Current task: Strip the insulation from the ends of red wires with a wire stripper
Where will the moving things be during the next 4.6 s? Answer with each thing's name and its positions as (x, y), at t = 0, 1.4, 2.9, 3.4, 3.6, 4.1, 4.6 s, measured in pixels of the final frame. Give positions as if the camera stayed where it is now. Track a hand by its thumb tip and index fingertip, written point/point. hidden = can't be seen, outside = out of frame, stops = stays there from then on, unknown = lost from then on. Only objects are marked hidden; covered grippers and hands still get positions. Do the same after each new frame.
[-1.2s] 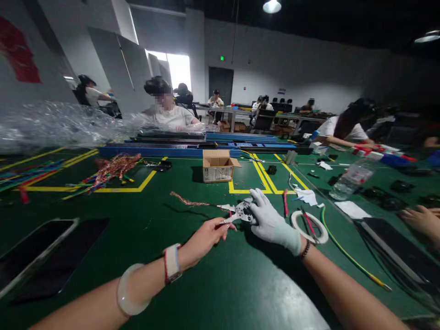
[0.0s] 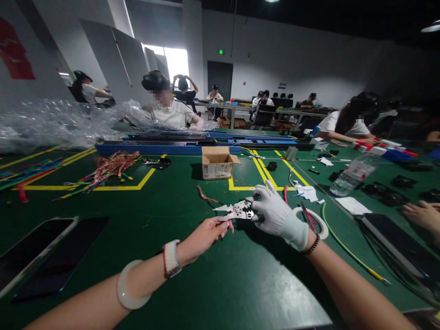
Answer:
silver wire stripper: (243, 210) (245, 210) (211, 171) (146, 202) (174, 192) (244, 175) (253, 199)
red wire with exposed copper: (219, 204) (224, 204) (143, 170) (121, 168) (129, 169) (192, 193) (223, 201)
left hand: (233, 224)/(234, 231) (229, 217)/(232, 222) (145, 184)/(155, 184) (125, 183)/(135, 188) (133, 184)/(143, 186) (195, 208)/(200, 210) (231, 213)/(232, 217)
right hand: (256, 217)/(250, 210) (247, 217)/(256, 224) (215, 178)/(209, 182) (141, 213)/(136, 219) (175, 208)/(172, 213) (238, 190)/(235, 194) (252, 207)/(250, 210)

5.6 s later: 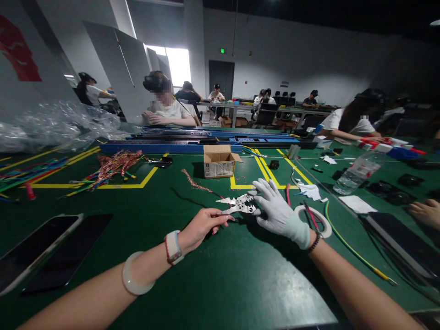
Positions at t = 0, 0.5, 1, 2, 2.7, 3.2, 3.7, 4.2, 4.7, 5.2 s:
silver wire stripper: (245, 204) (245, 207) (243, 204) (252, 196) (248, 200) (246, 198) (245, 201) (253, 200) (248, 204) (246, 206)
red wire with exposed copper: (216, 194) (221, 193) (216, 196) (219, 191) (220, 186) (217, 186) (216, 184) (224, 179) (224, 181) (223, 182)
left hand: (232, 219)/(234, 218) (231, 223)/(233, 220) (231, 217)/(230, 216) (217, 205)/(217, 211) (214, 208)/(215, 211) (219, 208)/(222, 216) (220, 209)/(220, 214) (221, 195)/(224, 201) stops
right hand: (260, 214)/(249, 198) (261, 216)/(248, 200) (262, 213)/(254, 210) (257, 206)/(258, 209) (251, 212)/(253, 215) (250, 211)/(253, 214) (249, 212)/(252, 216) (252, 209)/(256, 216) (250, 213)/(253, 225) (249, 216)/(253, 228)

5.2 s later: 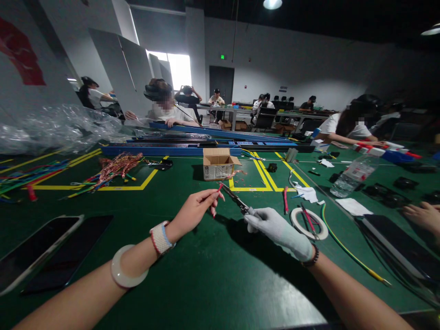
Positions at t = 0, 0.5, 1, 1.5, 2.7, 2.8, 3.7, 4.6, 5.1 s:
silver wire stripper: (244, 208) (252, 206) (250, 193) (250, 195) (252, 203) (251, 203) (259, 190) (258, 193) (263, 193)
red wire with exposed copper: (221, 184) (213, 181) (217, 180) (219, 182) (219, 182) (218, 181) (222, 186) (223, 188) (230, 191)
left hand: (221, 195)/(223, 200) (212, 186)/(217, 188) (219, 193)/(223, 196) (220, 195)/(225, 198) (219, 192)/(223, 196) (218, 190)/(221, 194) (218, 197)/(223, 196) (216, 198)/(222, 197) (217, 202)/(225, 199)
right hand: (246, 218)/(251, 230) (257, 219)/(259, 224) (257, 207)/(257, 205) (255, 209)/(257, 210) (253, 211)/(260, 220) (253, 211)/(259, 221) (266, 205)/(269, 198) (267, 206)/(271, 200) (268, 207)/(276, 208)

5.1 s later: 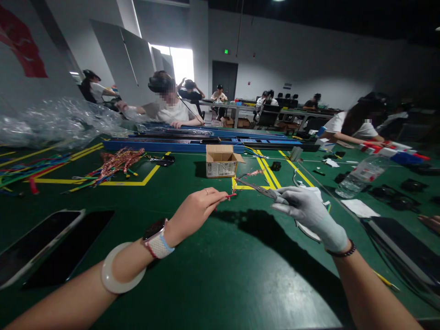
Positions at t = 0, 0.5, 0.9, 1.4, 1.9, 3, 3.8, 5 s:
silver wire stripper: (269, 192) (267, 191) (266, 193) (266, 195) (268, 196) (249, 206) (248, 209) (243, 210)
red wire with exposed copper: (234, 189) (232, 183) (232, 186) (233, 185) (231, 182) (221, 179) (223, 179) (226, 186)
left hand: (221, 200)/(230, 198) (223, 193)/(229, 196) (222, 194)/(229, 195) (222, 195)/(229, 196) (223, 194)/(229, 194) (220, 187)/(222, 197) (221, 190)/(223, 199) (225, 195)/(225, 202)
right hand: (274, 207)/(281, 208) (274, 206)/(276, 205) (274, 210)/(273, 206) (273, 210)/(275, 207) (272, 210)/(278, 212) (259, 215)/(257, 227) (259, 216)/(255, 228) (246, 223)/(250, 232)

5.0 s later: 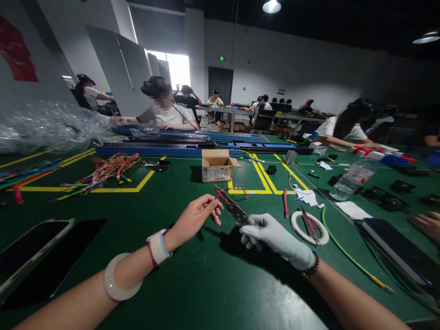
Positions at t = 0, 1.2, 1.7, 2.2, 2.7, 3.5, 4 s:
red wire with exposed copper: (221, 192) (225, 195) (226, 195) (225, 195) (224, 192) (209, 186) (213, 186)
left hand: (220, 201)/(221, 208) (223, 206)/(221, 217) (221, 207)/(221, 218) (222, 205)/(221, 215) (222, 203)/(221, 215) (215, 195)/(216, 200) (219, 197)/(217, 204)
right hand: (242, 229)/(246, 238) (244, 228)/(246, 241) (246, 228)/(244, 241) (246, 230)/(242, 242) (245, 227)/(246, 243) (252, 225)/(245, 241) (248, 231)/(243, 248)

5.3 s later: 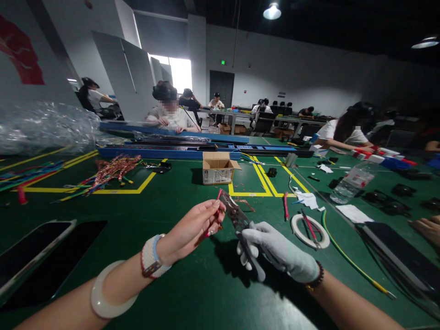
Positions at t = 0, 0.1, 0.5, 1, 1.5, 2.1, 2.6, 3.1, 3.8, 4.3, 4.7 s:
silver wire stripper: (239, 219) (240, 218) (241, 217) (238, 218) (276, 191) (266, 204) (251, 207) (248, 207) stops
red wire with exposed copper: (221, 192) (221, 192) (226, 193) (220, 181) (217, 180) (232, 206) (236, 212) stops
left hand: (223, 204)/(224, 210) (223, 203)/(225, 210) (226, 212)/(228, 215) (218, 200)/(222, 200) (213, 197)/(218, 198) (221, 215)/(220, 220) stops
right hand: (246, 233)/(255, 256) (247, 232)/(255, 254) (249, 230)/(258, 251) (251, 240)/(238, 252) (270, 214)/(261, 215) (265, 211)/(268, 213) (258, 210)/(256, 205) (258, 209)/(251, 202) (258, 209)/(248, 198) (253, 213)/(251, 207) (253, 214)/(250, 206)

